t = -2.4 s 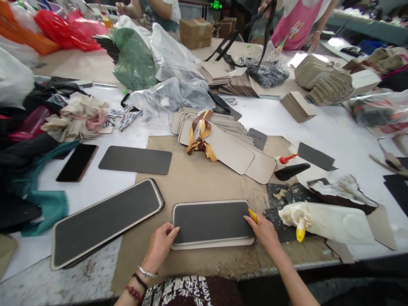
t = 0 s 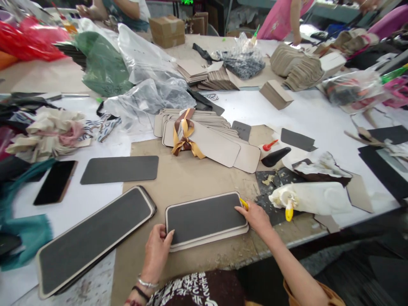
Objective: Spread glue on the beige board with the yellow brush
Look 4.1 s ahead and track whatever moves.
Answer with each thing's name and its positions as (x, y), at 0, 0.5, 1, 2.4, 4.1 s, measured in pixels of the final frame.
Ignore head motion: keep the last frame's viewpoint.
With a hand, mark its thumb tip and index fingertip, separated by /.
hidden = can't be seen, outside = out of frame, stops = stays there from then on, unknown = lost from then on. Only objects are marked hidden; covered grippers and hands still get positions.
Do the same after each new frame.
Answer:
dark gray rounded panel: (206, 218) (206, 218) (207, 221) (202, 223) (92, 237)
beige rounded board: (207, 220) (206, 219) (203, 223) (199, 229) (75, 248)
yellow glue brush: (245, 205) (248, 207) (249, 209) (249, 217) (201, 202)
left hand: (172, 230)/(166, 230) (172, 230)/(166, 227) (165, 223)/(167, 226) (165, 225)/(166, 229) (103, 270)/(111, 257)
right hand: (238, 207)/(244, 210) (243, 207)/(245, 209) (239, 209)/(239, 213) (239, 219)/(246, 223) (198, 192)/(200, 195)

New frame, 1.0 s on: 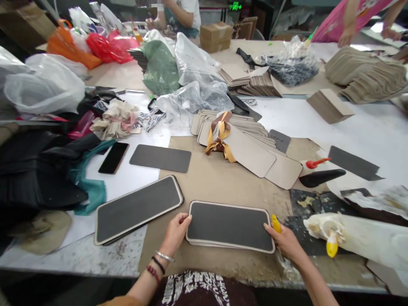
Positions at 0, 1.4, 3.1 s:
dark gray rounded panel: (229, 226) (225, 226) (133, 209)
beige rounded board: (230, 227) (226, 228) (130, 212)
yellow glue brush: (277, 228) (278, 236) (234, 205)
left hand: (192, 216)/(191, 218) (193, 217)/(191, 222) (140, 239)/(146, 230)
right hand: (266, 224)/(265, 229) (266, 234)/(273, 242) (235, 195)/(231, 199)

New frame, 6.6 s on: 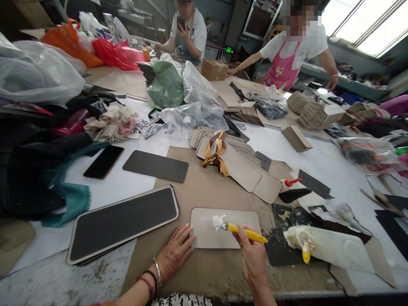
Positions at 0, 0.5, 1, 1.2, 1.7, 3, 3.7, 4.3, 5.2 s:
yellow glue brush: (239, 230) (219, 223) (231, 219) (256, 224) (280, 243) (219, 247) (222, 254) (246, 245) (276, 231)
right hand: (242, 228)/(241, 228) (220, 222)/(219, 222) (232, 217)/(230, 218) (255, 220)/(253, 222) (278, 240)/(274, 240) (216, 244)/(215, 242) (227, 253)/(224, 252) (245, 244)/(242, 243) (276, 230)/(272, 229)

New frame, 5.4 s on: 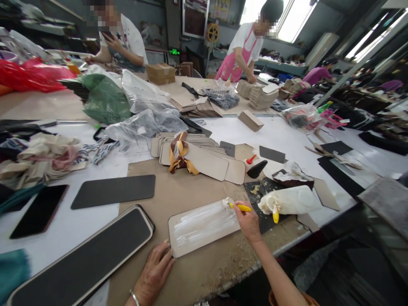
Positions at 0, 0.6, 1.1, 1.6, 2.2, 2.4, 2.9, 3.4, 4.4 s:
yellow glue brush: (237, 207) (185, 224) (190, 244) (254, 221) (236, 212) (245, 224) (200, 253) (224, 229) (196, 238)
right hand: (236, 206)/(235, 207) (184, 226)/(181, 225) (188, 247)/(184, 247) (251, 219)/(250, 220) (235, 213)/(234, 213) (242, 226)/(240, 225) (200, 252)/(198, 253) (221, 228)/(222, 227) (198, 235)/(198, 235)

